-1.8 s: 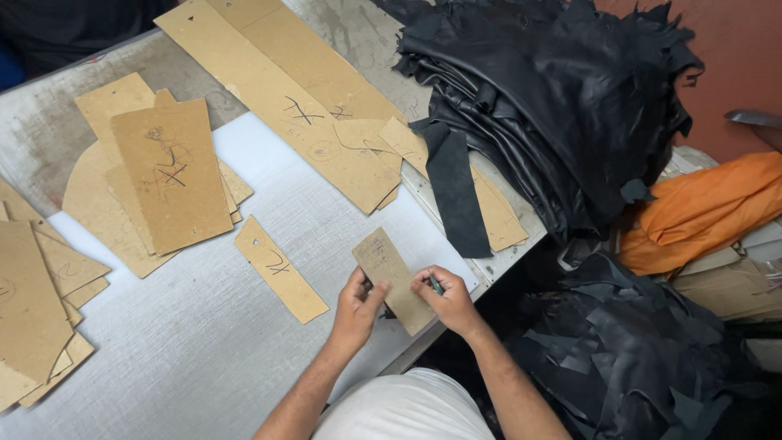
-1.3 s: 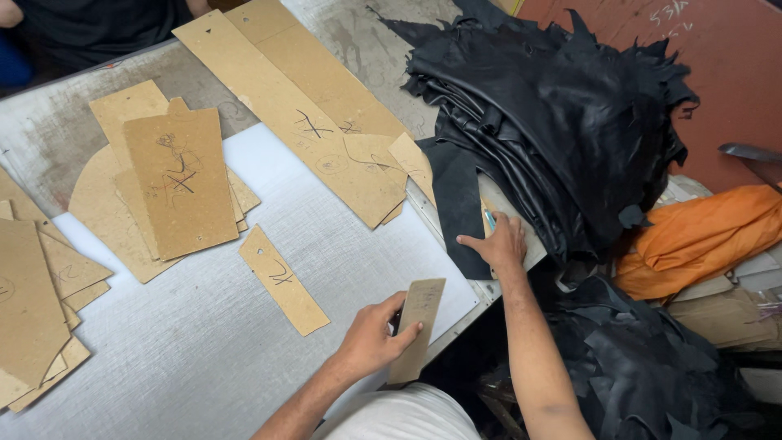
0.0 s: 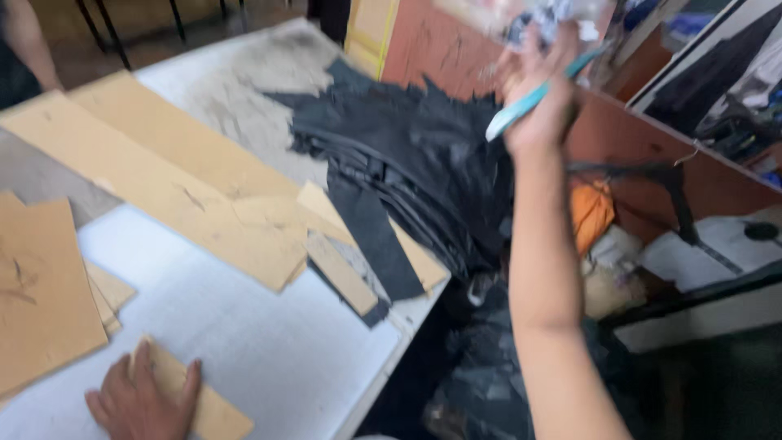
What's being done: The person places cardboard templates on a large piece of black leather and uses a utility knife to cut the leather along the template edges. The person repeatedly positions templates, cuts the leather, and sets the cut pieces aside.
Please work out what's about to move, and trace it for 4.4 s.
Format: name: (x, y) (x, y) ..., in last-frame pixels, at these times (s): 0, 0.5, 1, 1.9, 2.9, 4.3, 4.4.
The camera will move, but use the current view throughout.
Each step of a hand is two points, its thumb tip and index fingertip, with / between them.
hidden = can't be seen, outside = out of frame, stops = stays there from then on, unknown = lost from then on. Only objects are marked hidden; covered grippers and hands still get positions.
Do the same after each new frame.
small rectangular cardboard template: (341, 271) (341, 271) (341, 271) (343, 279) (351, 259) stops
narrow slanted cardboard template marked XL: (195, 394) (285, 371) (367, 269) (374, 241) stops
teal utility knife: (538, 98) (319, 358) (384, 274) (363, 281) (338, 262) stops
left hand: (198, 362)/(142, 341) (275, 345)/(231, 326) (314, 385)/(314, 357) (306, 390)/(310, 364) outside outside outside
right hand: (544, 64)/(574, 19) (298, 372)/(290, 357) (373, 277)/(376, 254) (344, 305)/(364, 286) (276, 358)/(278, 315) outside outside

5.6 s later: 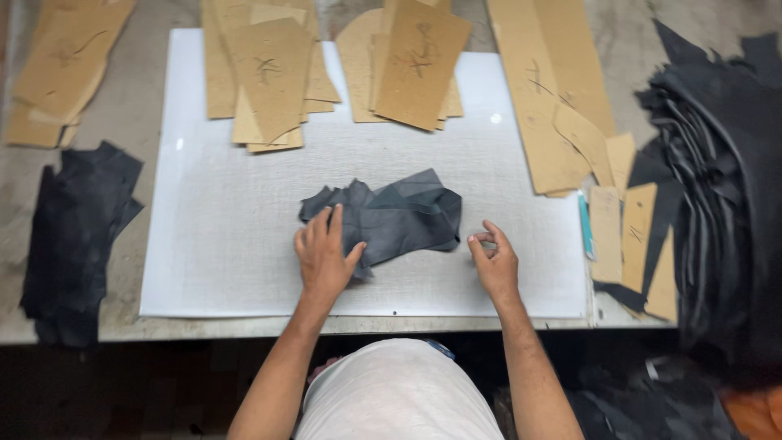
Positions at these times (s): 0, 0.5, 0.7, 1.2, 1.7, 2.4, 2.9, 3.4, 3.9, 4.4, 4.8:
teal utility knife: (585, 225) (585, 225) (585, 225) (585, 225) (585, 225) (585, 225) (585, 225) (585, 225) (622, 229) (399, 219) (395, 232)
long irregular black leather scrap: (385, 220) (423, 158) (372, 135) (295, 174) (305, 214) (320, 182) (325, 178) (285, 121) (281, 123) (272, 120) (299, 178)
left hand: (361, 246)/(337, 210) (342, 188)/(334, 175) (288, 150)/(276, 139) (210, 212)/(199, 202) (149, 171)/(140, 153) (186, 155)/(176, 138) (304, 195)/(303, 186) (351, 251)/(324, 238) (314, 274)/(294, 251) (293, 274)/(276, 255) (339, 260)/(339, 233)
right hand: (473, 241)/(485, 226) (481, 135)/(481, 131) (451, 129)/(468, 85) (406, 225)/(415, 215) (500, 204)/(498, 196) (484, 222)/(493, 214) (471, 249)/(474, 246) (549, 240)/(555, 231) (612, 236)/(624, 224) (384, 230)/(394, 225) (388, 245)/(400, 242)

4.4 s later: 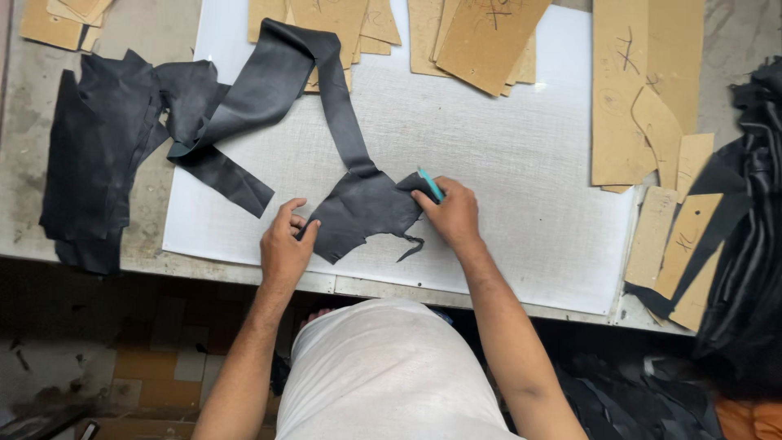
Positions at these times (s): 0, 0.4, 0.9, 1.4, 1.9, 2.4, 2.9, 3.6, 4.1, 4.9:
narrow slanted cardboard template marked XL: (686, 242) (686, 242) (686, 242) (686, 242) (700, 244) (546, 175) (374, 219) (372, 221) (383, 217) (371, 218)
teal utility knife: (431, 186) (434, 202) (518, 226) (692, 317) (721, 309) (583, 249) (435, 210) (448, 218) (454, 221) (462, 225)
long irregular black leather scrap: (312, 51) (324, 122) (324, 128) (326, 129) (324, 120) (309, 64) stops
left hand: (315, 228)/(300, 206) (363, 219)/(367, 192) (390, 273)/(393, 216) (443, 274)/(444, 215) (439, 273)/(442, 218) (326, 270)/(297, 232) (321, 247)/(316, 228) (325, 249)/(319, 229) (364, 269)/(352, 244) (408, 253)/(410, 221)
right hand: (417, 197)/(428, 192) (420, 214)/(431, 212) (507, 231)/(515, 215) (682, 302)/(718, 316) (708, 282)/(713, 294) (575, 219)/(585, 212) (423, 209)/(427, 195) (431, 215)/(435, 204) (322, 218)/(309, 207) (456, 232)/(460, 215)

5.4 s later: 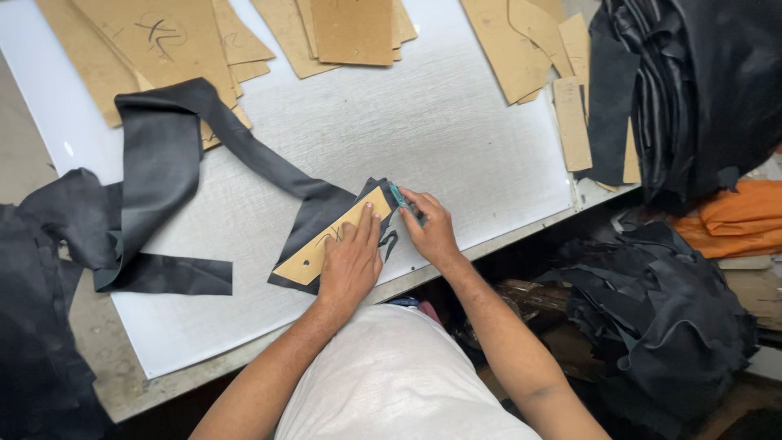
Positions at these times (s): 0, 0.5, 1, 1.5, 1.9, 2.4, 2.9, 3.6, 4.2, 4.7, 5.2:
narrow slanted cardboard template marked XL: (332, 236) (333, 236) (338, 237) (324, 244) (324, 244) (349, 229) (346, 231) (351, 228) (366, 223) (429, 145) (471, 94)
teal utility knife: (404, 202) (401, 228) (454, 235) (410, 236) hidden hidden hidden (405, 206) (476, 252) (501, 186) (363, 183)
slanted dark leather strip: hidden hidden hidden hidden hidden hidden hidden hidden (364, 202) (437, 165) (451, 91)
left hand: (371, 248)/(371, 213) (370, 242)/(373, 207) (362, 244)/(365, 222) (490, 439)/(469, 418) (334, 392)/(351, 367) (318, 227)/(337, 219) (314, 245)/(346, 217) (322, 244)/(349, 213) (359, 243)/(354, 226) (399, 198)/(409, 178) (231, 262)/(202, 247)
right hand: (401, 211)/(399, 188) (409, 242)/(397, 221) (469, 246)/(457, 233) (411, 245)/(409, 231) (379, 274)/(371, 258) (292, 284)/(280, 272) (338, 287)/(320, 280) (413, 207)/(398, 204) (457, 254)/(453, 243) (476, 180)/(472, 183) (351, 197)/(360, 168)

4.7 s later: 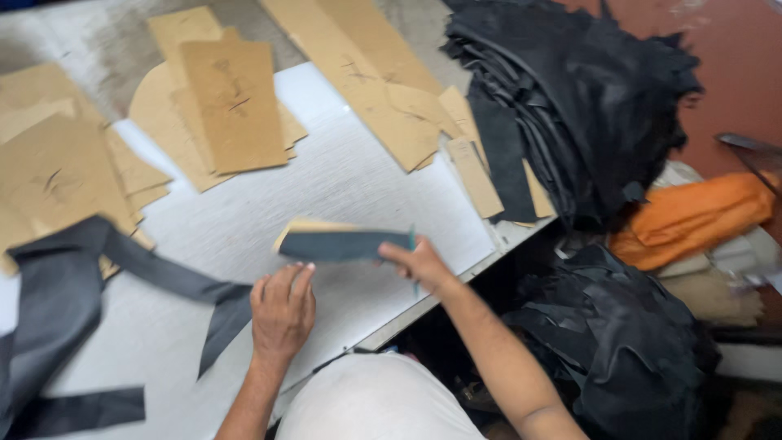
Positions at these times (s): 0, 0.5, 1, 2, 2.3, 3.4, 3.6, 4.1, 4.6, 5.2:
small rectangular cardboard template: (474, 177) (474, 177) (474, 177) (474, 177) (474, 177) (470, 176) (489, 175) (411, 202) (315, 280) (307, 280)
narrow slanted cardboard template marked XL: (336, 227) (371, 172) stops
teal utility knife: (413, 251) (280, 276) (402, 230) (410, 237) (440, 248) (510, 215) (516, 217) (471, 238) (383, 257) (396, 252)
long irregular black leather scrap: (79, 242) (81, 247) (207, 296) (234, 327) (201, 325) (225, 321) (234, 318) (229, 320) (200, 336) (209, 334)
slanted dark leather strip: (345, 246) (348, 177) stops
left hand: (307, 287)/(309, 267) (141, 394)/(102, 386) (84, 380)/(73, 361) (173, 357)/(152, 350) (239, 332)/(228, 305) (368, 268)/(367, 254) (372, 263)/(358, 232) (369, 309)/(345, 261) (289, 323)/(270, 291) (275, 321)/(278, 291)
right hand: (386, 251)/(387, 253) (269, 293)/(276, 262) (375, 209)/(377, 201) (391, 241)/(395, 225) (420, 239)/(420, 239) (488, 197)/(500, 202) (511, 193)/(520, 195) (458, 220)/(468, 202) (369, 258)/(368, 233) (377, 256)/(391, 252)

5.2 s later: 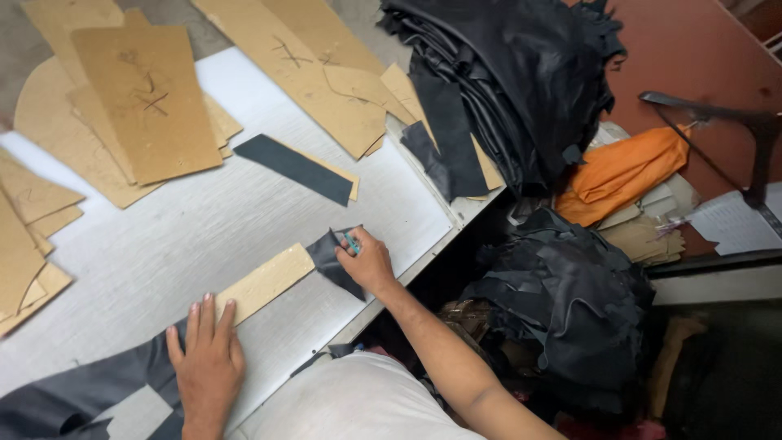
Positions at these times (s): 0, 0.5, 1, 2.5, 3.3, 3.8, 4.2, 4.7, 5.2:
small rectangular cardboard template: (262, 286) (256, 289) (258, 288) (272, 290) (266, 296) (258, 298) (217, 271) stops
teal utility knife: (352, 243) (332, 269) (341, 264) (314, 313) (347, 290) (327, 270) (339, 293) (373, 251) (358, 270)
long irregular black leather scrap: (153, 364) (136, 370) (117, 379) (156, 374) stops
small rectangular black leather piece: hidden hidden hidden hidden hidden hidden (279, 285) (267, 294) (285, 301)
left hand: (230, 335)/(229, 303) (213, 340)/(206, 316) (222, 335)/(216, 318) (256, 279)/(300, 257) (273, 298)/(304, 268) (287, 295)/(304, 270) (255, 280)/(263, 252) (299, 281)/(280, 278) (323, 296)/(306, 291)
right hand: (333, 250)/(347, 244) (321, 273)/(321, 258) (320, 268)/(319, 258) (309, 317)/(302, 296) (347, 294)/(340, 273) (325, 276)/(319, 256) (346, 306)/(335, 290) (337, 271)/(323, 273) (345, 297)/(330, 267)

